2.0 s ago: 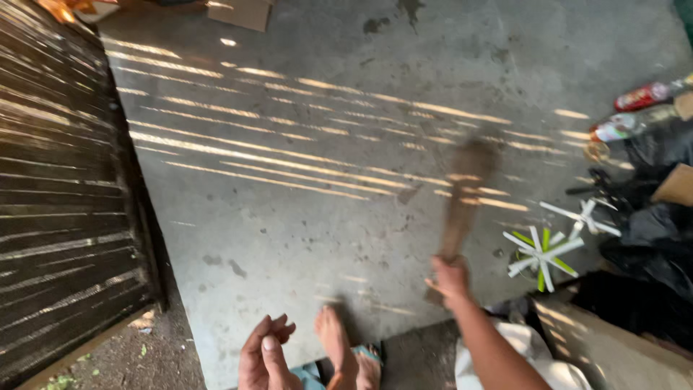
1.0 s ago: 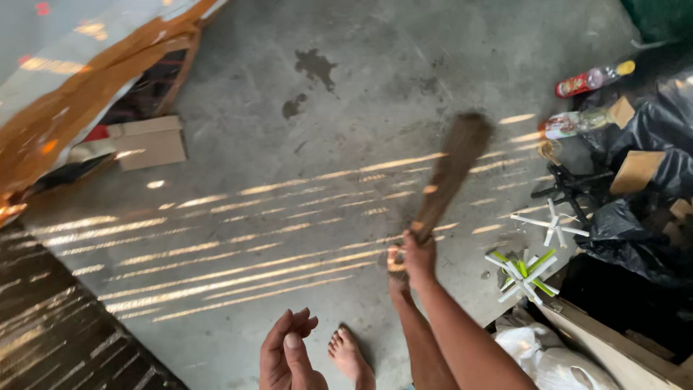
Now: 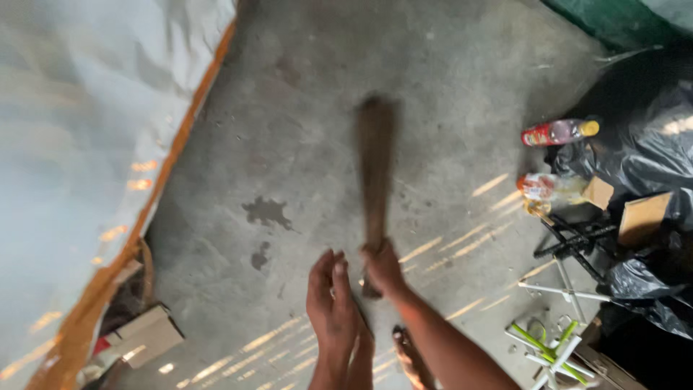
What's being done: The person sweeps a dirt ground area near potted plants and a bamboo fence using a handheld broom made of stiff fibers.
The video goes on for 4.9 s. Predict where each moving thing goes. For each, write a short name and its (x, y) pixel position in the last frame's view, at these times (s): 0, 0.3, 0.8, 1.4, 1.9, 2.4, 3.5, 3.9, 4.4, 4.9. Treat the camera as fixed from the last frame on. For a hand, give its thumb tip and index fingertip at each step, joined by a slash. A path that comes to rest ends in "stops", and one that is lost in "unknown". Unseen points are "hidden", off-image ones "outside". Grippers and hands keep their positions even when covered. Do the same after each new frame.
stiff fiber hand broom: (375, 190) (486, 98) outside (300, 23) outside outside (315, 88) (284, 32) outside outside
left hand: (338, 267)/(330, 253) (310, 168)/(302, 161) (266, 159)/(258, 157) (244, 186)/(235, 187) (247, 194)/(236, 195) (247, 203)/(239, 205) (216, 70)/(184, 47) (186, 33)/(139, 19) (167, 29)/(127, 14) (169, 31)/(129, 11)
right hand: (361, 250)/(372, 247) (447, 123)/(448, 130) (349, 48)/(355, 56) (296, 64)/(304, 64) (301, 24)/(311, 25) outside/(299, 5) (350, 103)/(352, 94) (331, 49)/(335, 40) outside outside

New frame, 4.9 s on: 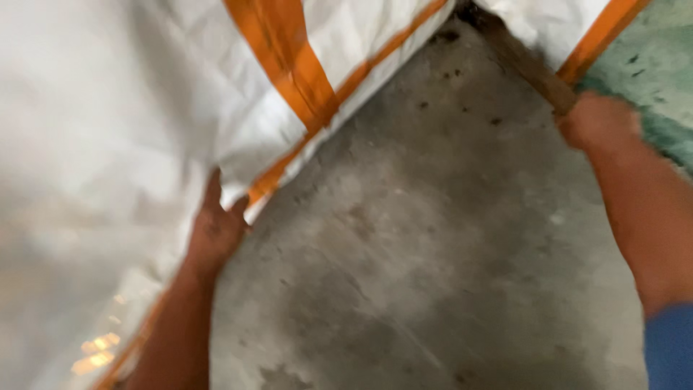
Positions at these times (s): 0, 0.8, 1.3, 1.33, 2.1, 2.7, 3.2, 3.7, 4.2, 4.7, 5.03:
stiff fiber hand broom: (534, 70) (552, 178) (592, 222) (612, 228) (421, 183) outside outside outside outside outside outside
left hand: (244, 193)/(214, 164) (261, 202)/(224, 177) (272, 224)/(234, 193) (271, 227)/(233, 197) outside outside outside outside outside outside outside
right hand: (558, 122)/(584, 134) (607, 235)/(633, 229) (656, 300)/(685, 296) (647, 302)/(675, 298) (392, 220)/(399, 218) outside outside outside outside outside outside

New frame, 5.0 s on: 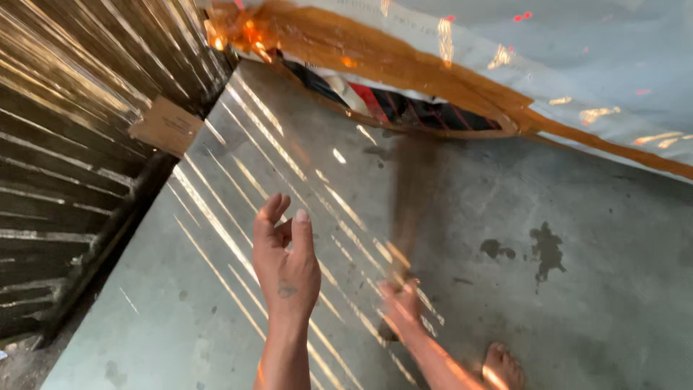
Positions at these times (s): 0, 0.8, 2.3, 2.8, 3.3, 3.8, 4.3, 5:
stiff fiber hand broom: (405, 233) (283, 202) (323, 242) (247, 241) (236, 182) (265, 164) outside (154, 337)
left hand: (300, 218)/(277, 199) (177, 292)/(159, 274) (97, 385)/(83, 355) outside outside/(99, 377) outside (206, 374)/(189, 334) (227, 355)/(202, 312)
right hand: (381, 282)/(397, 277) (259, 244)/(275, 237) (280, 284)/(282, 285) (229, 282)/(241, 279) (227, 227)/(247, 218) (250, 209)/(262, 197) outside (213, 344)/(223, 316)

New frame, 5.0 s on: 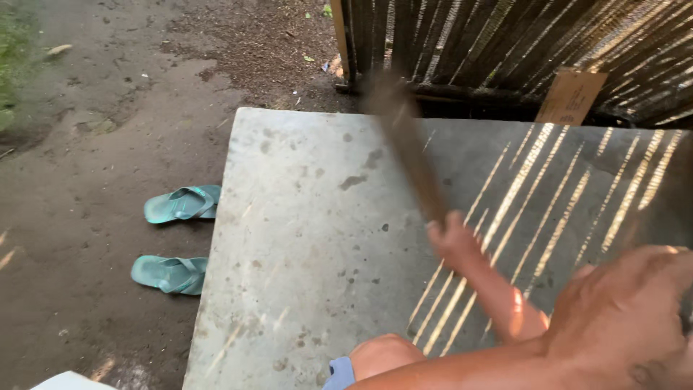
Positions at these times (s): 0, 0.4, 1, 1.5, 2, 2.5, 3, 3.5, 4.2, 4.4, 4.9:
stiff fiber hand broom: (419, 173) (339, 202) (305, 197) (525, 198) (659, 228) (619, 188) outside (561, 348) outside (627, 347) (578, 270)
left hand: outside/(687, 268) (665, 301)/(650, 247) (578, 187)/(552, 164) (524, 144)/(515, 133) (585, 168)/(568, 151) (582, 188)/(569, 166) outside/(684, 220) (672, 222)/(654, 200) (622, 208)/(608, 187) (642, 216)/(630, 194) (632, 202)/(625, 180)
right hand: (433, 224)/(450, 220) (374, 230)/(382, 226) (342, 231)/(359, 224) (537, 272)/(551, 267) (633, 264)/(648, 271) (588, 221)/(610, 233) outside (493, 332)/(488, 338) outside (570, 325)/(567, 317) (534, 256)/(530, 261)

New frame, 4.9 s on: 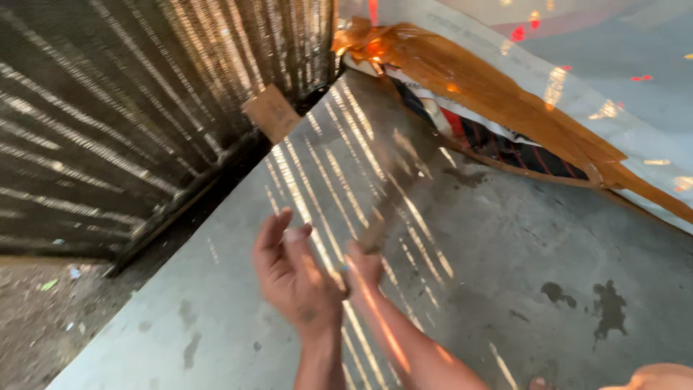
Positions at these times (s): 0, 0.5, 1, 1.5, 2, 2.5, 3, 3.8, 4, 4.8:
stiff fiber hand broom: (381, 219) (332, 173) (291, 119) (287, 152) (262, 273) hidden hidden hidden hidden hidden
flat brown cardboard piece: (272, 114) (272, 114) (275, 113) (241, 182) stops
left hand: (293, 235)/(280, 218) (217, 271)/(202, 257) (143, 383)/(122, 376) (127, 344)/(113, 338) outside unknown
right hand: (353, 241)/(357, 243) (308, 208)/(315, 212) (289, 145)/(295, 151) (298, 167)/(310, 166) (341, 319)/(322, 287) unknown

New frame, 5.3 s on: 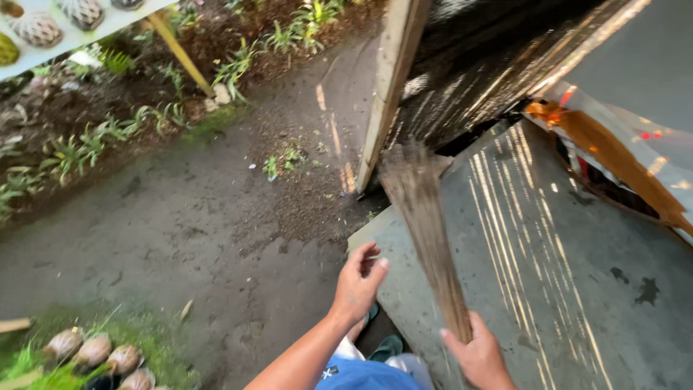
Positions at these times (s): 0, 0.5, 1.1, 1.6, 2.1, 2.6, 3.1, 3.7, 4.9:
stiff fiber hand broom: (437, 258) (443, 301) (614, 384) (535, 377) (473, 293) (429, 244) (432, 242) (412, 239) (262, 238)
left hand: (384, 262)/(376, 245) (482, 326)/(466, 318) (385, 332)/(369, 304) (260, 350)/(257, 330) (254, 297)/(247, 288) (267, 262)/(261, 254) (262, 247)/(258, 237) (236, 248)/(234, 240) (209, 237)/(210, 231)
right hand: (445, 334)/(457, 314) outside/(469, 363) (564, 374)/(561, 363) (495, 355)/(514, 349) (453, 281)/(465, 282) (415, 239)/(422, 239) (425, 238)/(431, 237) (397, 241)/(405, 241) (273, 247)/(278, 232)

